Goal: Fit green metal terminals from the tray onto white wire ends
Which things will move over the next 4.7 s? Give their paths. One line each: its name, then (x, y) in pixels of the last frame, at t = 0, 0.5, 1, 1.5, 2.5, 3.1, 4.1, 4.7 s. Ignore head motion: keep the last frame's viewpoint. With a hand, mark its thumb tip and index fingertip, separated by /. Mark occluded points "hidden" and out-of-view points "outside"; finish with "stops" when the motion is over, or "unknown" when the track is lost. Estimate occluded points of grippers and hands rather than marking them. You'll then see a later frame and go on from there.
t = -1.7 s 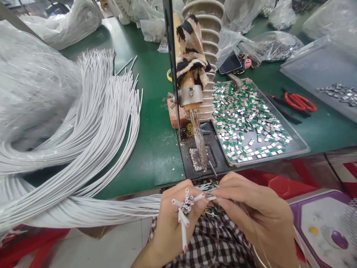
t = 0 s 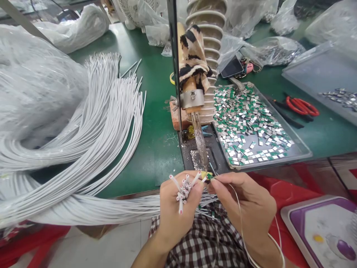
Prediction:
bundle of white wires: (184, 190) (182, 187) (180, 185) (187, 189) (177, 181) (157, 191) (183, 209) (181, 195)
thin solder wire: (240, 211) (251, 218) (253, 233) (238, 211) (242, 213) (268, 221) (243, 212) (258, 192)
green metal terminal: (209, 176) (210, 174) (209, 173) (210, 175) (205, 172) (233, 187) hidden hidden
left hand: (199, 182)/(210, 191) (196, 178)/(206, 188) (195, 176)/(203, 188) (203, 181)/(206, 196) (198, 179)/(198, 189) (169, 180)/(186, 192) (207, 206)/(207, 213) (199, 187)/(206, 194)
right hand: (213, 181)/(215, 182) (225, 185)/(220, 173) (218, 184)/(213, 178) (214, 177)/(212, 180) (219, 183)/(214, 180) (225, 194)/(231, 196) (214, 199)/(214, 213) (236, 149)/(235, 152)

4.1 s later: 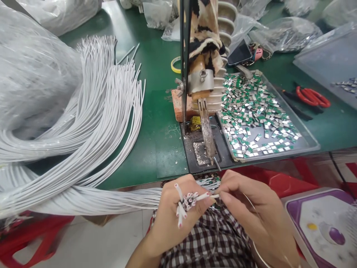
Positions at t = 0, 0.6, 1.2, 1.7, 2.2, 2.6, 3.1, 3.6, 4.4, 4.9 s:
bundle of white wires: (187, 202) (184, 187) (186, 180) (185, 179) (184, 182) (187, 177) (182, 169) (183, 175) (192, 193) (192, 186)
thin solder wire: (251, 205) (264, 185) (242, 203) (243, 209) (256, 216) (248, 208) (247, 206) (257, 205) (252, 216) (255, 203)
green metal terminal: hidden (245, 141) (213, 168) (215, 165) (215, 169) (214, 167) (213, 162) (210, 167) hidden hidden
left hand: (212, 199)/(212, 205) (204, 179)/(210, 187) (203, 173)/(211, 180) (202, 169)/(211, 174) (202, 171)/(210, 180) (205, 171)/(208, 183) (204, 166)/(202, 179) (201, 172)/(202, 182) (212, 186)/(211, 198) (210, 179)/(210, 196)
right hand: (219, 192)/(219, 206) (242, 141)/(241, 144) (217, 172)/(215, 169) (227, 174)/(222, 167) (237, 179)/(227, 177) (225, 169)/(216, 162) (222, 171)/(220, 166) (234, 179)/(228, 169) (218, 187)/(216, 189) (222, 183)/(217, 192)

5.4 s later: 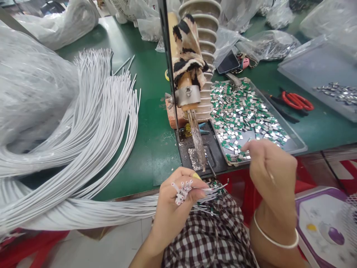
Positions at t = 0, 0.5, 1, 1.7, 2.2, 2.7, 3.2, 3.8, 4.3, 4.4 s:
bundle of white wires: (183, 192) (180, 185) (181, 187) (180, 184) (178, 189) (178, 182) (176, 181) (177, 182) (178, 189) (182, 193)
thin solder wire: (272, 177) (250, 185) (237, 204) (237, 208) (251, 217) (242, 205) (236, 211) (241, 207) (239, 212) (238, 209)
green metal terminal: (243, 148) (221, 172) (207, 171) (208, 170) (207, 174) (204, 169) (204, 170) (203, 170) (203, 172) (206, 175)
left hand: (205, 188)/(208, 189) (194, 176)/(201, 185) (197, 176)/(205, 184) (196, 173)/(205, 183) (196, 177)/(203, 188) (197, 175)/(202, 186) (196, 174)/(203, 185) (196, 174)/(203, 184) (197, 178)/(202, 190) (201, 181)/(206, 193)
right hand: (247, 144)/(238, 153) (224, 159)/(225, 165) (209, 173)/(211, 173) (217, 172)/(214, 170) (228, 179)/(221, 183) (219, 174)/(212, 167) (215, 175)/(210, 173) (217, 176)/(216, 173) (219, 179)/(212, 175) (215, 176)/(210, 171)

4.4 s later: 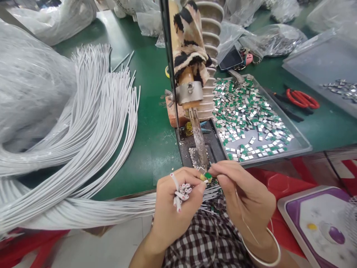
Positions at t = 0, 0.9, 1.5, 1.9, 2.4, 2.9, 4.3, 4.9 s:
bundle of white wires: (182, 194) (182, 202) (185, 197) (182, 188) (181, 189) (179, 186) (175, 178) (188, 191)
thin solder wire: (241, 212) (243, 216) (255, 181) (242, 187) (246, 221) (241, 216) (239, 214) (246, 203)
green metal terminal: hidden hidden (228, 148) (211, 171) (209, 175) (210, 171) (205, 169) (212, 179)
left hand: (202, 182)/(208, 194) (204, 193)/(205, 203) (205, 189)/(211, 191) (197, 176)/(203, 186) (197, 177)/(204, 188) (196, 173)/(204, 184) (198, 173)/(201, 183) (203, 182)/(208, 191)
right hand: (217, 176)/(213, 172) (212, 195)/(207, 199) (231, 143)/(233, 150) (221, 168)/(218, 171) (223, 176)/(216, 163) (218, 181)/(214, 175) (217, 175)/(212, 174) (217, 178)/(217, 181)

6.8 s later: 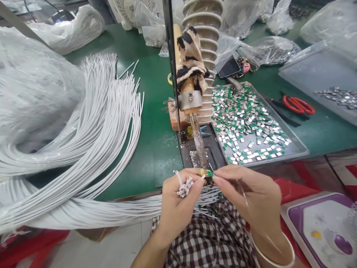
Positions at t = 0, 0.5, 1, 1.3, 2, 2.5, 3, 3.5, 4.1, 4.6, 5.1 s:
bundle of white wires: (185, 187) (182, 188) (181, 186) (178, 188) (180, 184) (176, 186) (178, 193) (181, 202) (182, 194) (185, 189) (183, 191)
thin solder wire: (245, 199) (239, 200) (242, 210) (243, 217) (247, 211) (240, 212) (245, 201) (236, 208) (258, 180) (240, 201) (243, 217)
green metal terminal: (210, 173) (208, 174) (209, 172) (209, 173) (206, 173) (204, 172) (214, 181) hidden hidden hidden hidden
green metal terminal: hidden hidden hidden hidden hidden hidden hidden hidden (234, 153) (212, 173) (211, 175)
left hand: (199, 178)/(205, 187) (198, 177)/(204, 185) (198, 174)/(205, 184) (197, 176)/(204, 187) (197, 178)/(203, 189) (198, 178)/(204, 188) (198, 184)/(207, 193) (204, 193)/(204, 200) (202, 188)/(205, 193) (201, 179)/(208, 188) (199, 179)/(206, 189)
right hand: (216, 174)/(219, 177) (215, 176)/(212, 173) (222, 176)/(215, 173) (218, 179)/(212, 174) (221, 177)/(216, 172) (216, 181)/(212, 178) (218, 182)/(218, 185) (210, 194)/(208, 198) (237, 148)/(238, 154) (219, 171)/(216, 172) (227, 178)/(221, 163)

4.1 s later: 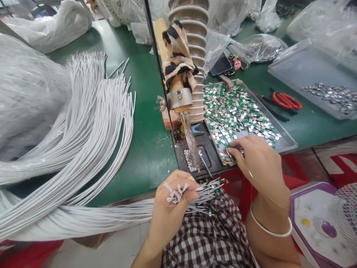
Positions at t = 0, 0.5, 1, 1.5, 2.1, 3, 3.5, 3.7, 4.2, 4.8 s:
bundle of white wires: (177, 194) (179, 189) (177, 191) (172, 190) (171, 193) (154, 221) (168, 195) (172, 193) (171, 191) (179, 194)
thin solder wire: (251, 175) (233, 197) (236, 213) (232, 209) (257, 217) (232, 196) (247, 194) (246, 191) (236, 198) (240, 206)
green metal terminal: (228, 150) (206, 172) (204, 174) (202, 169) (201, 175) (192, 195) (199, 176) (201, 174) (202, 170) (204, 173)
left hand: (196, 187)/(200, 191) (195, 178)/(202, 186) (193, 178)/(200, 187) (190, 175)/(198, 183) (189, 178)/(195, 187) (178, 196)/(184, 210) (188, 180)/(195, 190) (191, 178)/(196, 186) (191, 174)/(198, 184) (196, 182)/(201, 188)
right hand: (229, 145)/(231, 150) (212, 169)/(210, 170) (220, 175)/(214, 161) (212, 176)/(206, 171) (235, 177)/(219, 174) (208, 179)/(209, 186) (231, 161)/(216, 150) (226, 164)/(223, 156) (213, 172)/(211, 175) (208, 172)/(208, 184)

